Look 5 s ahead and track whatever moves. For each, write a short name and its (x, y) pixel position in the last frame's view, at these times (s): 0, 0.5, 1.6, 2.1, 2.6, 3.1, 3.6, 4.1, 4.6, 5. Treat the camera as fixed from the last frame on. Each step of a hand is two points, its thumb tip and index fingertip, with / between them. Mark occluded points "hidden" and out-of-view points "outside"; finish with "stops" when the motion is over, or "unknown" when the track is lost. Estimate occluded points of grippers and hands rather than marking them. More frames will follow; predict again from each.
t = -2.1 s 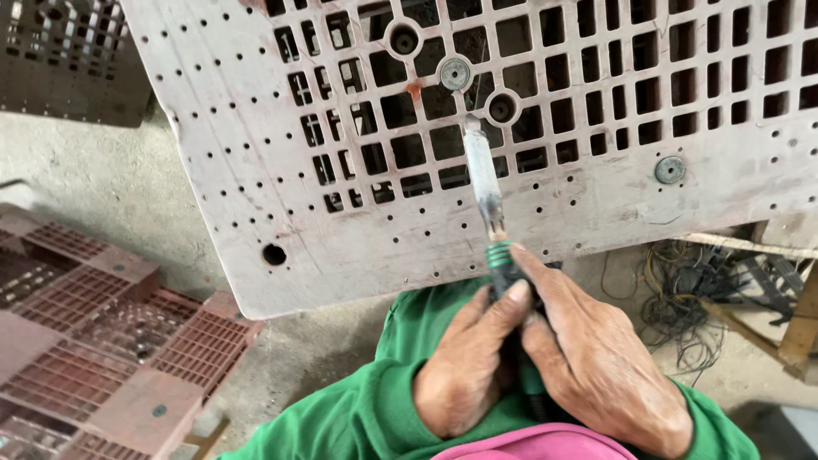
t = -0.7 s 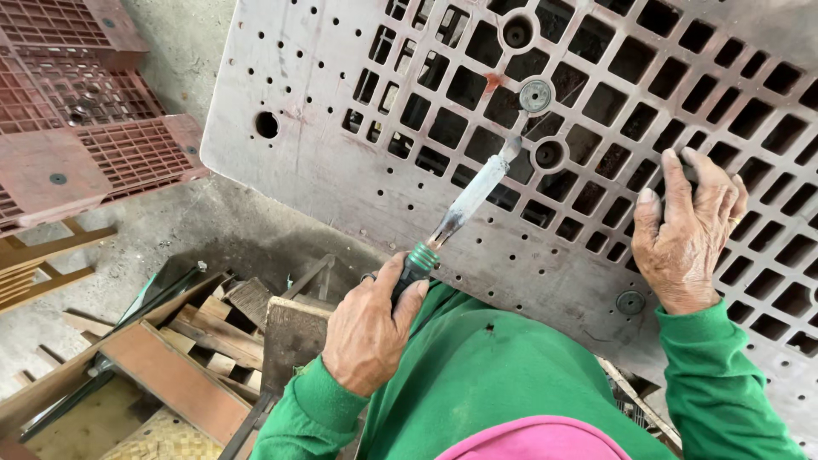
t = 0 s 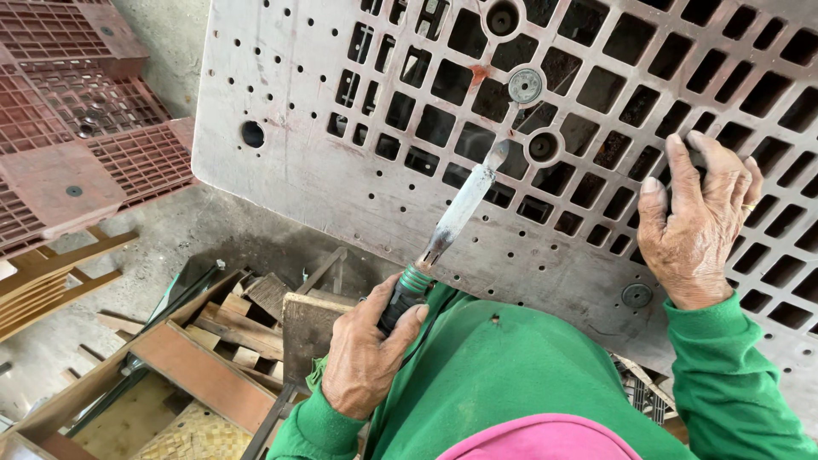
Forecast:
soldering iron with green and black handle: (432, 250) (430, 245) (429, 243) (429, 241) (427, 239) (425, 233) (437, 241) (464, 248) (517, 258) (524, 261)
left hand: (421, 308)/(404, 277) (416, 302)/(399, 270) (417, 299)/(400, 267) (415, 299)/(398, 268) (415, 296)/(399, 265) (418, 289)/(395, 261) (430, 297)/(426, 292) (465, 321)/(444, 285) (524, 315)/(513, 310) (544, 312)/(527, 305)
right hand: (649, 181)/(671, 148) (653, 185)/(672, 154) (651, 190)/(670, 162) (649, 194)/(669, 163) (646, 195)/(665, 166) (649, 198)/(667, 166) (660, 182)/(677, 148) (665, 173)/(678, 138) (671, 180)/(684, 145) (666, 183)/(676, 153)

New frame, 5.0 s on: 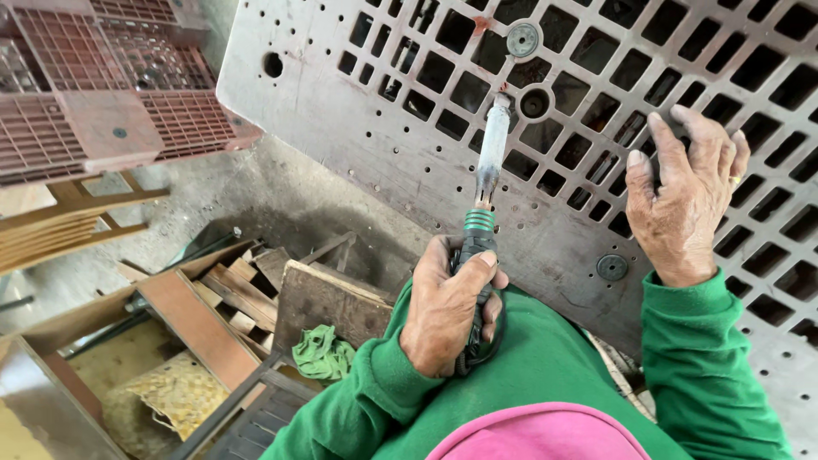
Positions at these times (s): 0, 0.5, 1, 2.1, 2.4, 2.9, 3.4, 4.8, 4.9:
soldering iron with green and black handle: (482, 204) (491, 195) (490, 195) (487, 197) (487, 197) (486, 194) (485, 194) (377, 166) (378, 162)
left hand: (489, 253)/(479, 251) (503, 242)/(490, 239) (504, 245)/(488, 240) (499, 250)/(483, 241) (499, 247)/(483, 239) (496, 246)/(480, 237) (494, 245)/(480, 238) (350, 216)/(329, 169) (350, 211)/(329, 161)
right hand: (643, 167)/(656, 138) (639, 164)/(651, 137) (634, 163)/(646, 135) (635, 161)/(646, 132) (635, 162)/(646, 133) (636, 164)/(647, 135) (635, 162)/(648, 133) (621, 167)/(630, 138) (620, 167)/(630, 138)

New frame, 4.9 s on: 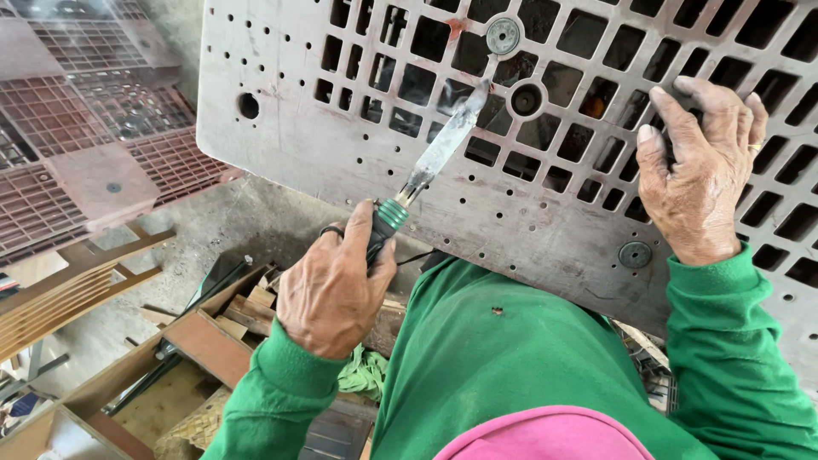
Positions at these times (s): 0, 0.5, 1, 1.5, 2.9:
soldering iron with green and black handle: (409, 190) (419, 183) (417, 176) (423, 188) (433, 187)
left hand: (391, 246)/(359, 199) (396, 235)/(375, 182) (391, 227)/(372, 175) (397, 240)/(378, 187) (415, 241)/(385, 190)
right hand: (654, 145)/(660, 114) (580, 129)/(589, 90) (573, 120)/(581, 84) (572, 120)/(578, 82) (575, 114)/(582, 81)

